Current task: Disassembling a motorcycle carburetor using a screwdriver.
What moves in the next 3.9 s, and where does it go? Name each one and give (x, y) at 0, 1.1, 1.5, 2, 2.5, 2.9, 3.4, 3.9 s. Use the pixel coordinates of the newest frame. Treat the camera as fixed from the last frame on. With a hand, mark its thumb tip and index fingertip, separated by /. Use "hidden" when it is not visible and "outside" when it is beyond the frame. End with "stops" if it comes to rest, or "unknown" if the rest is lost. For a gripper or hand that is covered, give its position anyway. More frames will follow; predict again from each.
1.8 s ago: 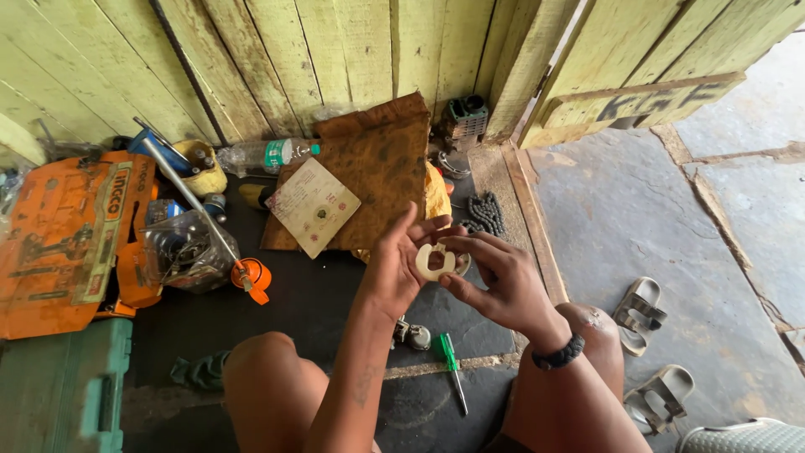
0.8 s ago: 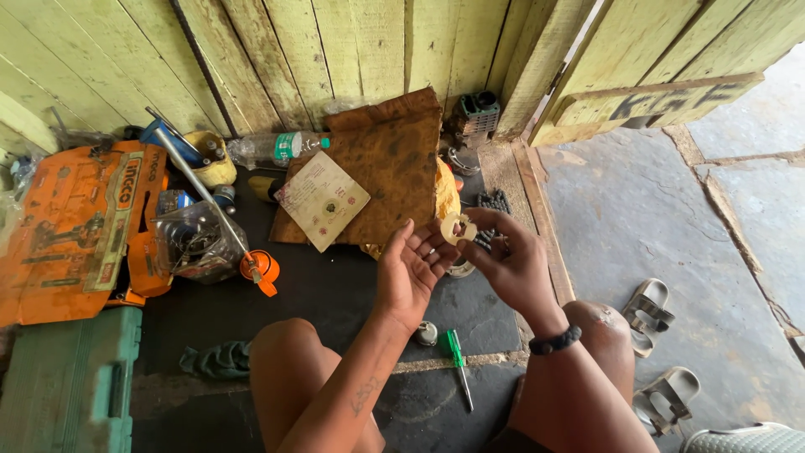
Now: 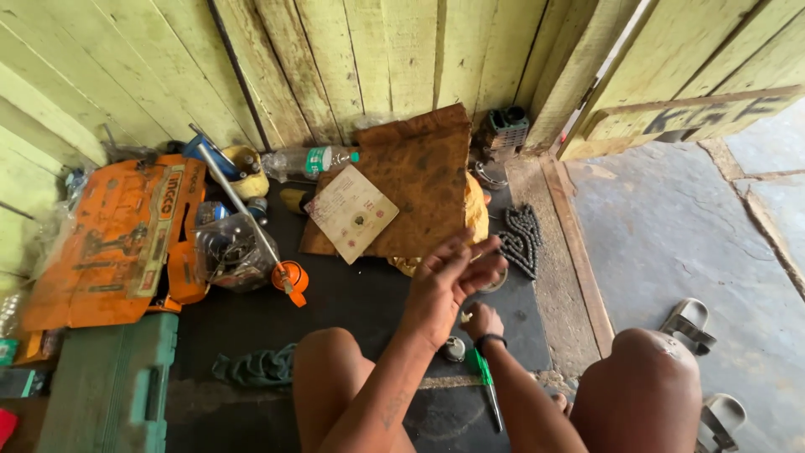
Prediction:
white plastic carburetor float: (467, 317) (482, 282) stops
tiny metal float needle valve: (474, 257) (478, 284) (486, 278) (492, 284) (494, 286) (492, 284) (491, 282) (482, 273)
left hand: (463, 248)/(475, 230) (474, 292)/(471, 281) (470, 284)/(469, 268) (482, 293)/(463, 270) (488, 297)/(459, 266) (488, 295)/(452, 265) (484, 291)/(451, 264) (472, 284)/(440, 262)
right hand: (461, 325)/(467, 312) (486, 221)/(482, 226) (494, 280)/(501, 272) (498, 288)/(499, 282) (502, 294)/(504, 285) (501, 289)/(502, 283) (508, 277)/(500, 281) (572, 254)/(541, 262)

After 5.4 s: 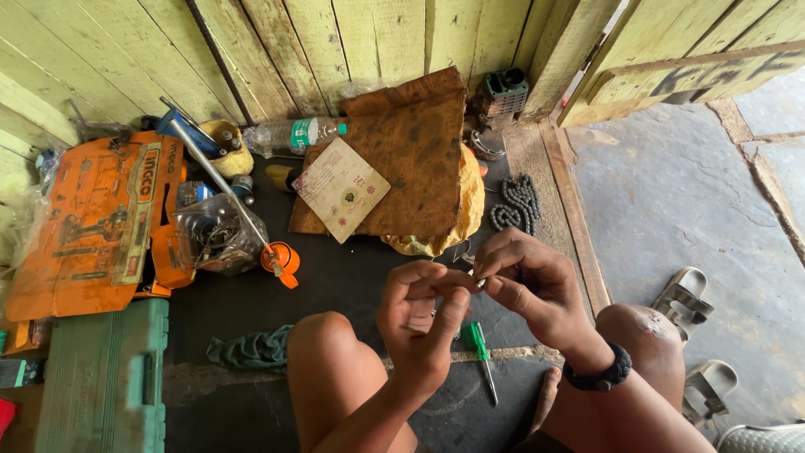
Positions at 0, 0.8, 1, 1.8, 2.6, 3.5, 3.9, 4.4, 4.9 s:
left hand: (460, 295)/(441, 269) (465, 291)/(460, 286) (468, 291)/(463, 285) (472, 294)/(467, 287) stops
right hand: (488, 285)/(486, 282) (485, 292)/(479, 292) stops

